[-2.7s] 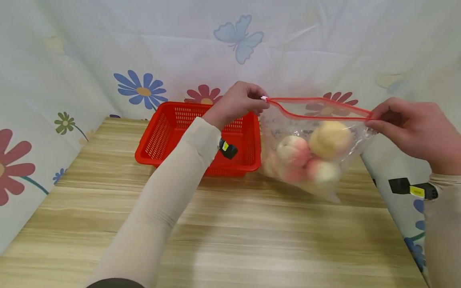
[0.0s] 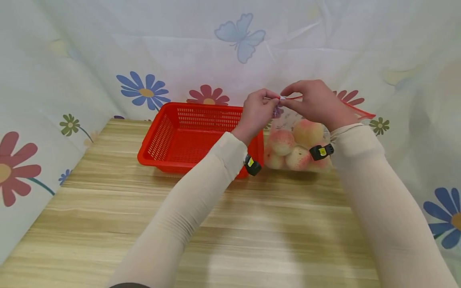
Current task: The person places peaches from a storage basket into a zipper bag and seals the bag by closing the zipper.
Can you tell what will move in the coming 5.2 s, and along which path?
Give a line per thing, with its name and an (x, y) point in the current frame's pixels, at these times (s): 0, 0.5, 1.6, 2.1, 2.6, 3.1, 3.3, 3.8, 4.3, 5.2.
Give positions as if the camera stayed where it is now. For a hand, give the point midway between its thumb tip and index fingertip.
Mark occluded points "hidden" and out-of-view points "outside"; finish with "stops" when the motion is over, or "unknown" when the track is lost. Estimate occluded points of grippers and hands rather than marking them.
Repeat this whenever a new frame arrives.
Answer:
right hand: (276, 101) (277, 103) (282, 105) (287, 107) (290, 108) (294, 109) (296, 109) (299, 111) (302, 112) (308, 114)

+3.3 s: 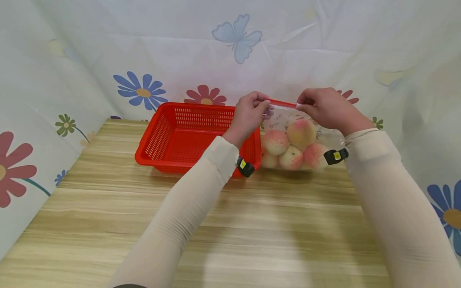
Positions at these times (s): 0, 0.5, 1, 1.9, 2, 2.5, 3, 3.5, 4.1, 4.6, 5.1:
right hand: (292, 109) (295, 111) (298, 112) (304, 114) (305, 113) (312, 116) (316, 116) (318, 117) (323, 117) (328, 118) (331, 118)

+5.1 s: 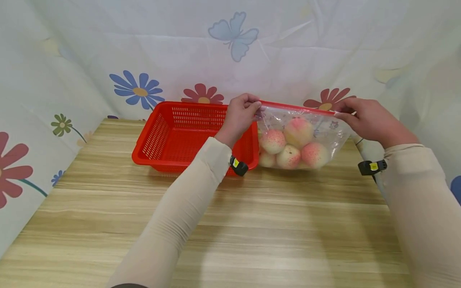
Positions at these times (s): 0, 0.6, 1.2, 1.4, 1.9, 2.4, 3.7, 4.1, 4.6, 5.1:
clear zipper bag of peaches with red seal: (300, 137) (301, 137) (301, 137) (301, 136) (302, 137) (303, 138) (298, 150) stops
left hand: (256, 104) (255, 104) (254, 105) (254, 105) (254, 105) (256, 104) (275, 92) (277, 92) (272, 94) (268, 107)
right hand: (327, 116) (335, 118) (342, 118) (344, 118) (351, 119) (353, 121) (306, 182) (293, 145) (282, 114) (278, 115)

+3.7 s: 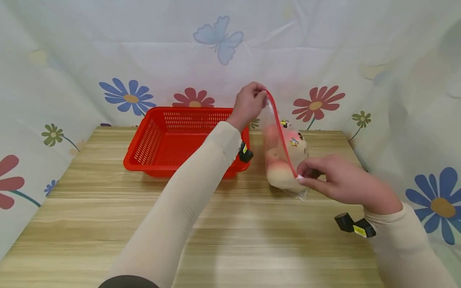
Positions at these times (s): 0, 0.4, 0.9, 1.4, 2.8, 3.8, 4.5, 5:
clear zipper bag of peaches with red seal: (286, 150) (286, 150) (285, 150) (284, 151) (288, 160) (303, 185) (296, 169) (292, 166)
left hand: (263, 94) (264, 93) (260, 95) (256, 108) (265, 155) (272, 146) (263, 126) (270, 135)
right hand: (293, 181) (280, 144) (269, 114) (266, 115) (294, 113) (343, 152) (312, 127) (304, 128)

